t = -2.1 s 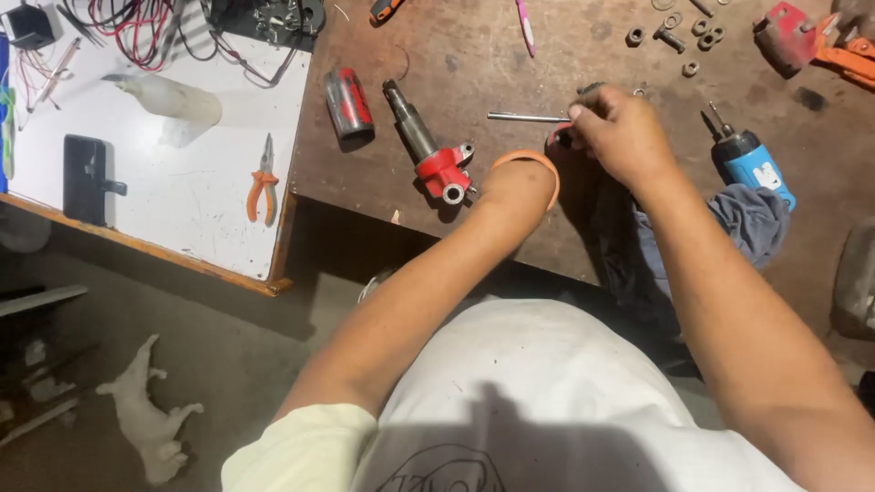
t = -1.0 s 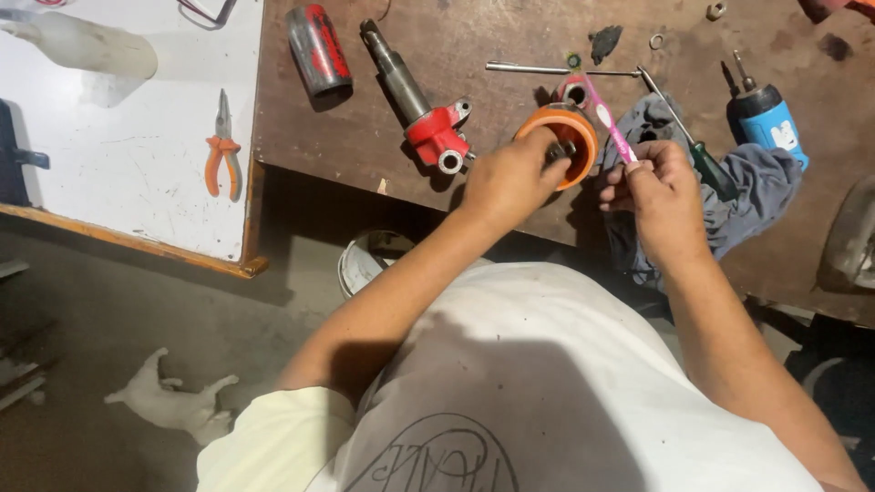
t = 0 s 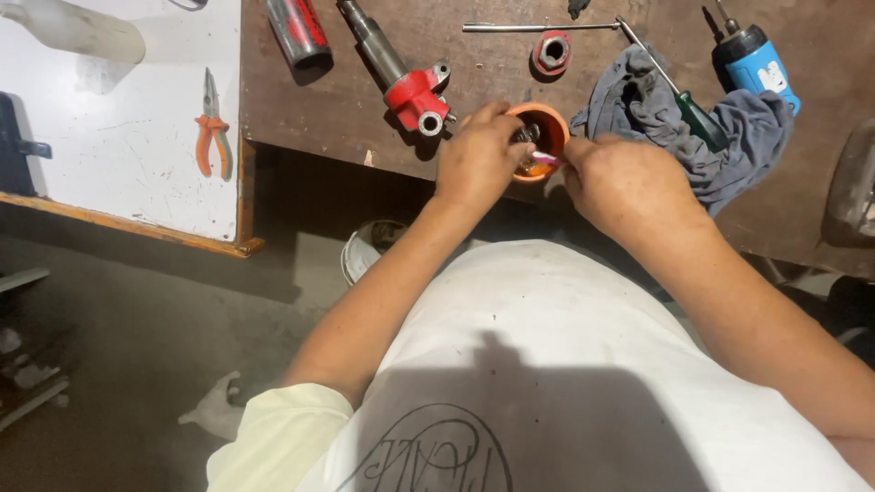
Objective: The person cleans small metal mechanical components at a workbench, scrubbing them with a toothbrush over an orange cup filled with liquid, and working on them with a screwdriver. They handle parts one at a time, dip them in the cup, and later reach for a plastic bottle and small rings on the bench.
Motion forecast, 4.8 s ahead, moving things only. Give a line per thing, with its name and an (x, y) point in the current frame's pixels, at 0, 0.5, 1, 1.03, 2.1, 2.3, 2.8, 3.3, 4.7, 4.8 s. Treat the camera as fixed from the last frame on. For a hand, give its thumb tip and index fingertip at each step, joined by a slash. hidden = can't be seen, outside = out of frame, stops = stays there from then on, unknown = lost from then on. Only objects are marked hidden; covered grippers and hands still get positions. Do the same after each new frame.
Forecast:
pink toothbrush: (547, 159) (578, 158) (572, 176) (572, 177) (545, 154) (565, 166) (551, 150) (565, 149) (527, 140) (519, 141)
small metal shaft part: (526, 135) (520, 143) (509, 138) (509, 139) (508, 143) (504, 144) (491, 141) (495, 150) stops
left hand: (531, 147)/(517, 129) (515, 152)/(512, 147) (515, 150)/(498, 136) (515, 149)/(497, 136) (498, 139)/(499, 136) (492, 137)/(492, 138) (489, 138)/(483, 141) (493, 147)/(490, 146) (496, 170)/(490, 146) (499, 172)/(490, 147)
right hand: (573, 172)/(585, 165) (614, 175)/(599, 168) (602, 195)/(582, 185) (604, 197)/(584, 187) (584, 192)/(561, 160) (596, 203)/(576, 170) (589, 189)/(567, 154) (599, 187)/(573, 158) (548, 166)/(554, 158) (548, 160)/(551, 154)

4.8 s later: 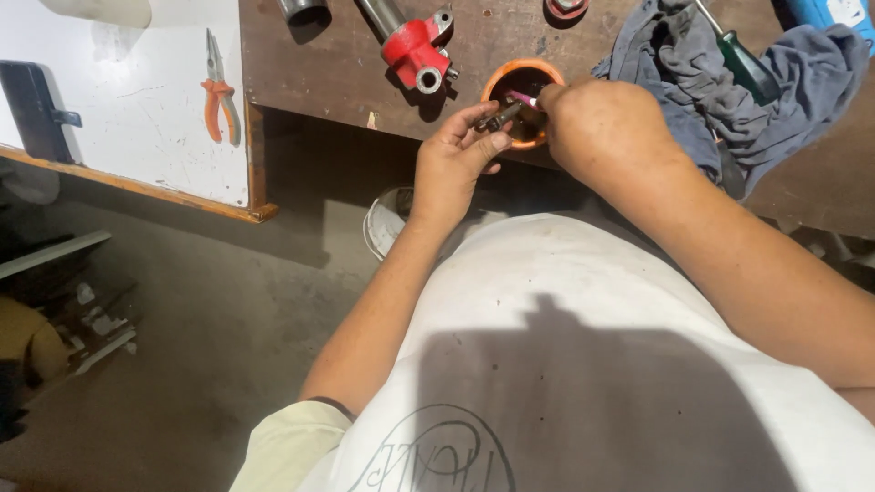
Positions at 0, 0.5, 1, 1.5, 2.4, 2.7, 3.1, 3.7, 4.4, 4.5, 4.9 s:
pink toothbrush: (529, 101) (550, 128) (575, 125) (557, 125) (559, 121) (557, 116) (556, 130) (546, 132) (558, 101) (577, 105) (559, 116)
small metal shaft part: (499, 118) (507, 126) (521, 127) (515, 123) (514, 121) (514, 118) (504, 118) (497, 114) (501, 114) (495, 114) (508, 121)
left hand: (506, 137)/(498, 109) (533, 144)/(525, 116) (553, 143)/(535, 122) (541, 142)/(531, 113) (499, 131)/(502, 107) (499, 131)/(498, 111) (489, 114)/(493, 119) (489, 105)/(503, 120) (494, 124)/(490, 110) (491, 124)/(490, 104) (496, 134)/(492, 122)
right hand: (563, 122)/(568, 116) (599, 136)/(586, 119) (633, 140)/(613, 121) (616, 136)/(597, 117) (596, 147)/(594, 140) (592, 144)/(593, 135) (590, 158)/(591, 147) (581, 166)/(582, 155) (596, 128)/(599, 120) (614, 135)/(606, 118) (600, 153)/(587, 130)

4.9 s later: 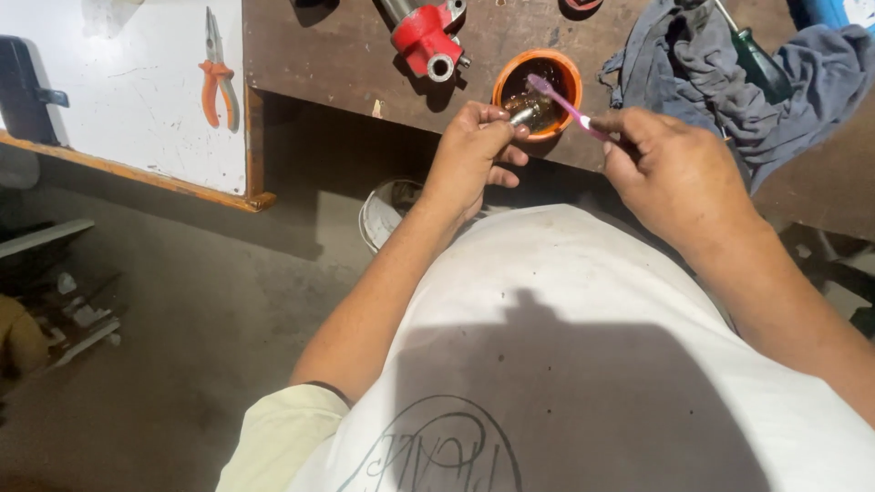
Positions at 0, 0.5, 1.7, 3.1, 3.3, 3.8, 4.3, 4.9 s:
pink toothbrush: (576, 115) (552, 102) hidden (571, 122) stops
small metal shaft part: (518, 119) (506, 122) (664, 149) (805, 153) (772, 166) (761, 160) (761, 185) (575, 149)
blue-grey rag: (731, 85) (731, 85) (810, 166) (793, 169) (786, 170) (764, 169) (757, 164) (761, 134)
left hand: (507, 132)/(501, 120) (521, 134)/(518, 111) (652, 131)/(655, 130) (752, 217)/(757, 153) (794, 216)/(799, 164) (810, 193)/(807, 134) (797, 225)/(822, 179) (589, 168)/(569, 143)
right hand: (612, 153)/(599, 129) (587, 141)/(573, 96) (849, 164)/(845, 151) (791, 167)/(775, 152) (781, 172)/(767, 157) (787, 187)/(778, 171) (792, 191)/(790, 174) (844, 127)/(869, 118)

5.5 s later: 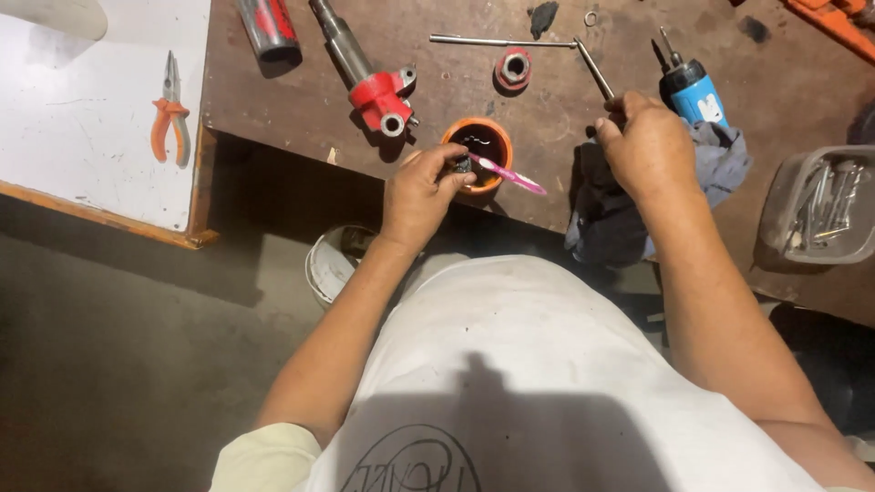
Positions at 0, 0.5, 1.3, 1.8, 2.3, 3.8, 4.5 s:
small metal shaft part: (462, 165) (465, 163) (462, 164) (458, 161) (458, 173) (439, 209) (353, 208)
blue-grey rag: (649, 198) (644, 191) (638, 193) (636, 184) (670, 203) (625, 192) (625, 192)
left hand: (470, 176)/(464, 150) (471, 177)/(469, 150) (464, 175)/(460, 148) (463, 171)/(451, 145) (467, 179)/(452, 161) (448, 214)/(433, 205) (349, 214)/(336, 205)
right hand: (603, 122)/(615, 114) (657, 192)/(664, 175) (598, 246)/(602, 213) (624, 212)/(619, 195) (743, 280)/(735, 261) (717, 174)/(708, 159) (500, 196)/(493, 179)

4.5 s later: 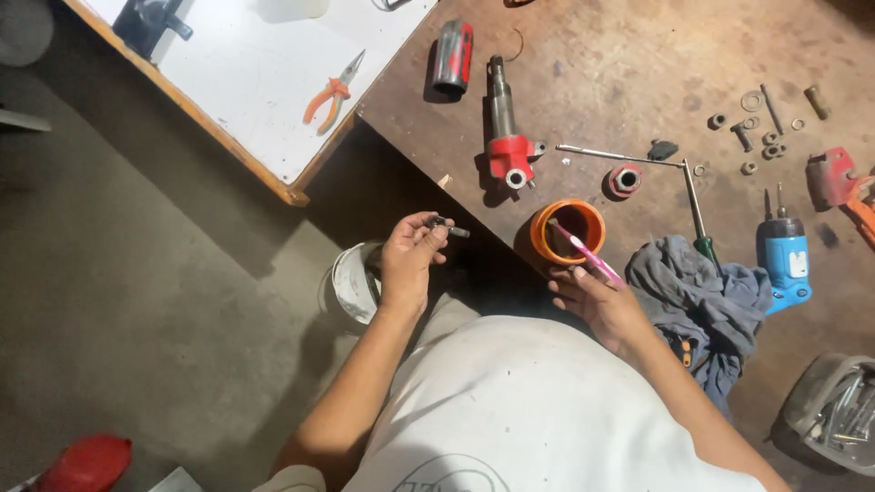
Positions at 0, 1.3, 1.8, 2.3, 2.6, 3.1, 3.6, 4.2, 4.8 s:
small metal shaft part: (448, 227) (475, 210) (539, 225) (540, 253) (495, 279) (462, 338) (433, 392) (412, 419) (403, 429)
black and orange screwdriver: hidden hidden (670, 250) (609, 289) (560, 308) (521, 346) (491, 397) (474, 428) (466, 430)
left hand: (444, 230)/(434, 218) (480, 223)/(480, 202) (547, 243)/(549, 219) (549, 270)/(548, 246) (512, 294)/(506, 272) (467, 349)/(467, 327) (440, 402)/(441, 381) (417, 429)/(416, 407) (412, 439)/(411, 416)

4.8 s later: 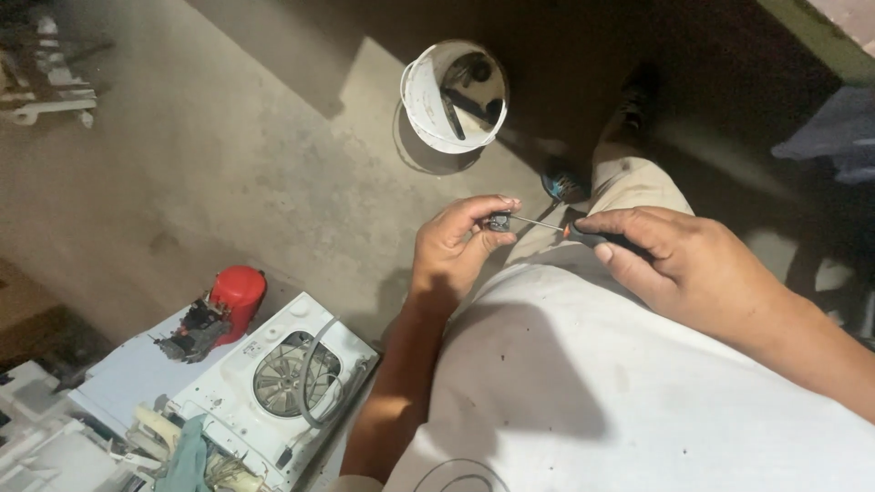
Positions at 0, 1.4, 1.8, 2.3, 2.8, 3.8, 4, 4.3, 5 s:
black and orange screwdriver: (584, 235) (583, 231) (579, 235) (587, 227) (580, 232) (579, 219) (577, 218) (571, 218) (570, 213)
right hand: (604, 256)/(583, 227) (602, 240)/(580, 228) (594, 234)/(573, 231) (599, 237)/(581, 222) (594, 232)/(574, 230) (595, 238)/(573, 216) (596, 242)/(570, 214) (586, 240)/(563, 214) (584, 229)/(558, 208)

